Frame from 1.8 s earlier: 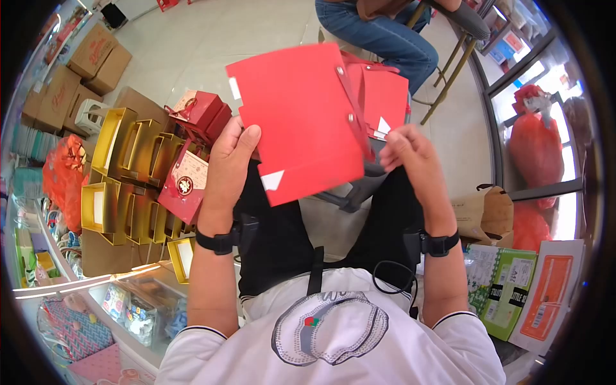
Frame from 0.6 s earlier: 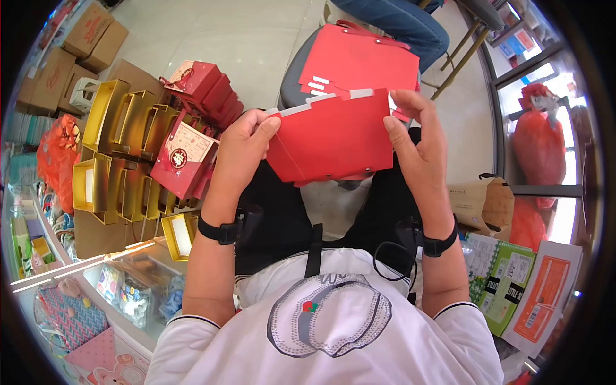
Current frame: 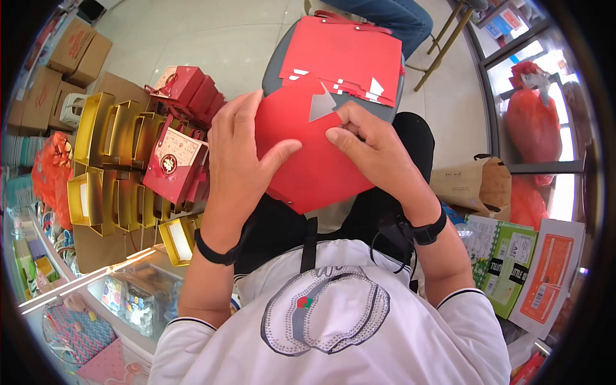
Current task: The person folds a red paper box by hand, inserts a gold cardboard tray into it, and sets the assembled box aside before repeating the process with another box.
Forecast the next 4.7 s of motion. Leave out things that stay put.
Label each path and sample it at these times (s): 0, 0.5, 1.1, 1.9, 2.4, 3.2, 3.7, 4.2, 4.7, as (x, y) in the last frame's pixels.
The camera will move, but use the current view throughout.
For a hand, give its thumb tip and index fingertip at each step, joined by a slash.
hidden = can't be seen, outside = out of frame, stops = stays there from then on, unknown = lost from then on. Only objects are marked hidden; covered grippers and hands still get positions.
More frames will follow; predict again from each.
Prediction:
red paper gift box: (310, 149) (313, 162) (311, 110) (347, 76) (353, 80) (349, 82) (348, 86) (349, 90) (346, 91)
left hand: (298, 145)/(263, 97) (279, 162)/(270, 137) (259, 113)/(265, 98) (302, 45)/(291, 31) (302, 54)/(293, 30) (297, 44)/(304, 33) (308, 56)/(314, 57) (313, 63)/(316, 58) (322, 68)/(314, 61)
right hand: (329, 136)/(338, 134) (364, 112)/(381, 79) (359, 111)/(368, 87) (397, 66)/(393, 50) (422, 65)/(391, 49) (393, 64)/(380, 51) (389, 75)/(381, 65) (387, 78)/(376, 68) (385, 78)/(370, 66)

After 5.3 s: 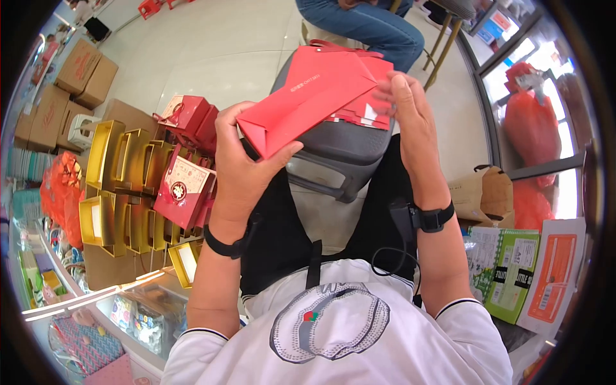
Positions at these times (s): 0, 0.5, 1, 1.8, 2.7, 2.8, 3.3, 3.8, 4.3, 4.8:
red paper gift box: (308, 101) (286, 112) (264, 138) (276, 143) (282, 152) (285, 148) (308, 155) (298, 153) (276, 153) (182, 99)
gold cardboard tray: (185, 260) (185, 260) (185, 260) (185, 260) (182, 246) (183, 232) (227, 188) (228, 160) hidden hidden
left hand: (299, 144)/(252, 104) (292, 174)/(262, 135) (262, 188)/(274, 174) (170, 268)/(167, 268) (161, 255)/(171, 244) (155, 242)/(166, 227) (179, 197)/(195, 175) (185, 169)/(200, 152) (248, 182)/(252, 153) (172, 108)/(175, 109)
right hand: (395, 77)/(380, 76) (320, 100)/(303, 94) (295, 113)/(275, 109) (300, 123)/(280, 129) (318, 119)/(293, 123) (326, 117)/(301, 118) (353, 128)/(324, 122) (338, 143)/(321, 144) (313, 139)/(302, 140) (328, 129)/(315, 128)

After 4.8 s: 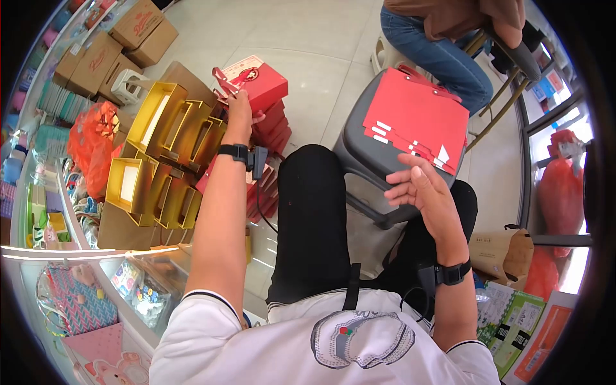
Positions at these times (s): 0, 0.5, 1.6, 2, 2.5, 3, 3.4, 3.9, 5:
red paper gift box: (254, 83) (242, 94) stops
red paper gift box: (420, 116) (420, 116) (420, 116) (436, 117) (432, 114) (433, 191) (417, 195) (390, 218) (397, 219)
left hand: (243, 90)/(244, 92) (240, 96)/(227, 101) (380, 126)/(371, 112) (378, 126)/(371, 112) (431, 176)/(429, 160) (383, 198)/(385, 190) (384, 190)/(375, 170) (373, 197)/(363, 192) (381, 221)/(379, 198)
right hand: (418, 165)/(400, 159) (422, 178)/(405, 174) (468, 161)/(459, 160) (466, 150)/(457, 154) (441, 187)/(426, 184) (498, 188)/(494, 169) (471, 197)/(456, 186) (464, 205)/(475, 185) (471, 221)/(494, 186)

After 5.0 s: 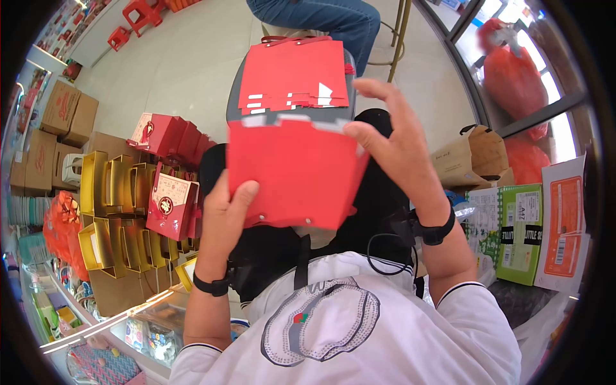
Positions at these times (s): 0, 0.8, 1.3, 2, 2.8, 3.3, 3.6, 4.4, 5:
red paper gift box: (296, 173) (283, 81) (286, 88) (293, 88) (299, 94) (303, 98) (302, 96) (301, 96) (302, 101)
left hand: (255, 181)/(253, 162) (222, 83)/(229, 70) (222, 71)/(224, 59) (252, 74)/(246, 60) (246, 81)/(243, 62) (258, 80)/(259, 66) (246, 78)/(250, 65) (245, 79)/(256, 72) (260, 90)/(264, 81)
right hand: (341, 134)/(358, 86) (328, 82)/(337, 60) (335, 58)/(333, 44) (335, 71)/(330, 49) (331, 64)/(321, 59) (335, 72)/(325, 66) (342, 62)/(322, 54) (339, 60)/(327, 59) (339, 83)/(327, 73)

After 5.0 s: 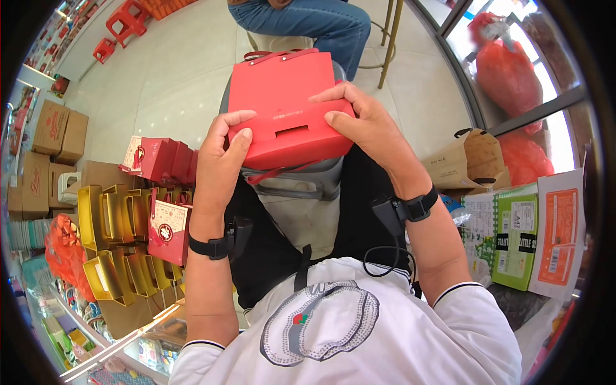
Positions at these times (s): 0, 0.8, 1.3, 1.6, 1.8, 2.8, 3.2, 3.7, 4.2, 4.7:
red paper gift box: (294, 133) (291, 139) (267, 122) (270, 133) (260, 148) (274, 124) (301, 111) (310, 123) (301, 130) (326, 139)
gold cardboard tray: (191, 290) (191, 290) (191, 290) (191, 290) (191, 290) (191, 290) (191, 290) (188, 288) (179, 299) (221, 188)
left hand: (248, 129)/(252, 117) (280, 173)/(239, 120) (305, 202)/(297, 172) (205, 178)/(193, 153) (204, 173)/(206, 148) (134, 258)/(152, 258) (203, 301)/(211, 305) (214, 296)/(220, 296) (191, 307)/(208, 298) (171, 194)/(196, 179)
right hand: (332, 117)/(318, 104) (343, 95)/(326, 94) (313, 118)/(289, 109) (314, 124)/(288, 108) (302, 131)/(275, 116) (305, 106)/(282, 105) (311, 113)/(309, 103) (297, 161)/(310, 115) (328, 104)/(305, 108) (369, 115)/(339, 113)

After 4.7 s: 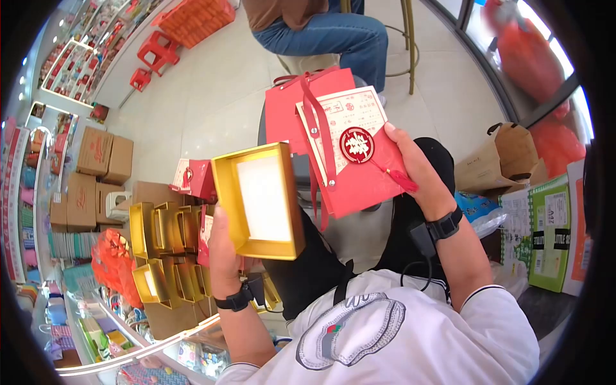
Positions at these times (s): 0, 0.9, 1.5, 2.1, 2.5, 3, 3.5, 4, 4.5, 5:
red paper gift box: (354, 152) (344, 163) (286, 134) (203, 205) (203, 220) (238, 177) (266, 195) stops
gold cardboard tray: (260, 200) (286, 174) hidden hidden hidden hidden hidden hidden hidden hidden
left hand: (219, 207)/(241, 195) (271, 182)/(292, 159) (237, 192)/(245, 174) (181, 245)/(192, 239) (181, 264)/(193, 255) (206, 202)/(212, 199) (209, 203)/(211, 205) (229, 287)/(241, 293) (262, 305)/(269, 309) (229, 303)/(239, 304)
right hand: (387, 125)/(362, 127) (373, 143)/(356, 144) (329, 133)/(318, 132) (347, 141)/(332, 147) (335, 146)/(320, 155) (324, 152)/(313, 160) (334, 149)/(323, 158) (341, 146)/(327, 158) (319, 161)/(312, 170) (361, 97)/(364, 98)

